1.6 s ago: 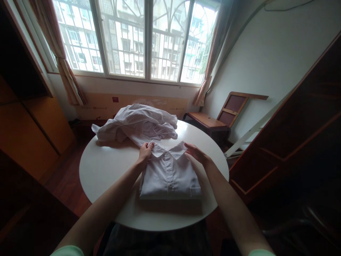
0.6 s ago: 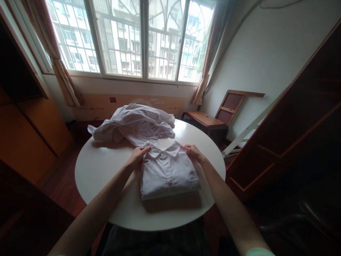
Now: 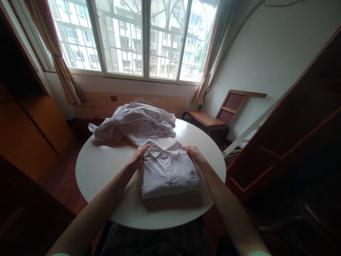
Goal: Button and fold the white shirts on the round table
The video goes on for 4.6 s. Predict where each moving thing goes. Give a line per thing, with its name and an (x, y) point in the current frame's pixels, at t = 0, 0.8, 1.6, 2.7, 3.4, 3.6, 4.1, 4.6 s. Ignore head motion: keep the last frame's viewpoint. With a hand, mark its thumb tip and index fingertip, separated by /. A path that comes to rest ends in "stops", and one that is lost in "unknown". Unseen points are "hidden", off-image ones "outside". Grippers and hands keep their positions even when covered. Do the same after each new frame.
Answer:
folded white collared shirt: (168, 170) (169, 169) (170, 166) (166, 165) (167, 169) (174, 167) (174, 164) (176, 167)
left hand: (151, 145)/(151, 149) (156, 151)/(154, 150) (154, 148)/(152, 148) (144, 146)/(143, 144) (180, 204)/(189, 196) (160, 188)/(171, 193) (154, 181)/(153, 180) (155, 179)/(151, 183)
right hand: (181, 146)/(184, 151) (179, 151)/(179, 148) (180, 146)/(178, 146) (181, 149)/(184, 149) (189, 157)/(186, 154) (203, 172)/(201, 167) (201, 174)/(198, 173) (201, 166)/(200, 164)

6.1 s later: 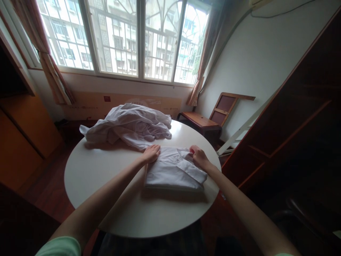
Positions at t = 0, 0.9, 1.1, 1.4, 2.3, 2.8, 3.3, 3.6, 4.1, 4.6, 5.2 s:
folded white collared shirt: (174, 169) (173, 168) (174, 168) (171, 168) (192, 169) (191, 160) (195, 143) (195, 136) (197, 137) (196, 136) (190, 138)
left hand: (160, 151)/(161, 147) (160, 150)/(161, 145) (160, 149)/(161, 144) (163, 156)/(163, 149) (174, 175)/(173, 162) (172, 171)/(168, 161) (169, 169)/(168, 161) (168, 169)/(167, 161) (168, 168)/(168, 162) (165, 166)/(168, 162) (167, 154)/(170, 148)
right hand: (194, 152)/(190, 153) (184, 150)/(185, 150) (185, 145)/(185, 145) (172, 154)/(174, 150) (185, 151)/(180, 147) (181, 174)/(174, 165) (190, 151)/(184, 146) (190, 144)/(185, 140) (188, 141)/(185, 140) (184, 140)/(183, 140) (176, 142)/(175, 141)

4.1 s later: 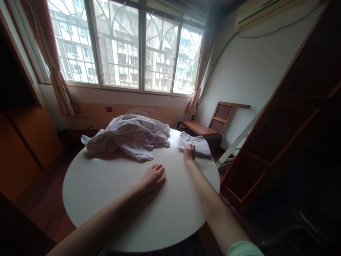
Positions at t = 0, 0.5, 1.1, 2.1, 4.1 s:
folded white collared shirt: (194, 145) (193, 144) (188, 147) (182, 151) (182, 152)
left hand: (165, 178)/(166, 172) (163, 176)/(166, 171) (165, 163)/(168, 157) (165, 153)/(163, 155) (163, 152)/(163, 155)
right hand: (186, 149)/(183, 149) (182, 149)/(181, 148) (174, 151)/(173, 150) (199, 161)/(197, 162) (198, 158)/(199, 164)

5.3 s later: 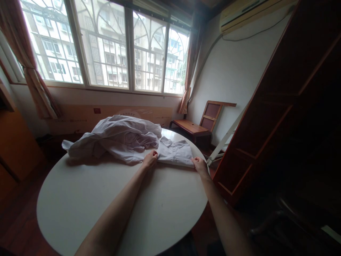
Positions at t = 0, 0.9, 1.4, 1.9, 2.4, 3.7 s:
folded white collared shirt: (175, 153) (175, 153) (175, 153) (175, 153) (175, 152) (182, 141)
left hand: (156, 155)/(158, 156) (157, 154)/(157, 157) (158, 155)/(157, 158) (157, 155)/(156, 153) (167, 160)/(167, 155) (128, 140)/(131, 138)
right hand: (191, 159)/(192, 163) (192, 159)/(193, 164) (193, 159)/(193, 164) (192, 161)/(193, 165) (174, 167)/(169, 158) (180, 148)/(177, 147)

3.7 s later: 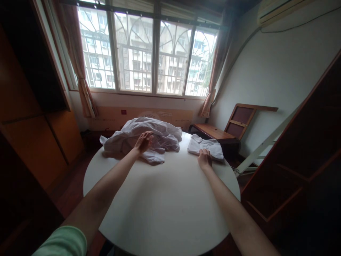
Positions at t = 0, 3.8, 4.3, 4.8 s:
crumpled white shirt: (149, 138) (161, 161) stops
left hand: (151, 141)/(154, 139) (163, 170)/(166, 170) (161, 168)/(164, 169) unknown
right hand: (202, 154)/(199, 153) (181, 159)/(181, 160) (176, 164)/(175, 163) (179, 163)/(181, 165)

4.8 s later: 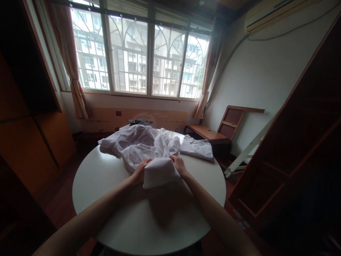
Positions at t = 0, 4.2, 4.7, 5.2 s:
crumpled white shirt: (152, 159) (154, 189) (155, 187) (151, 176)
right hand: (170, 162)/(173, 164) (160, 184)/(156, 177) (164, 167)/(161, 166) (179, 156)/(179, 155)

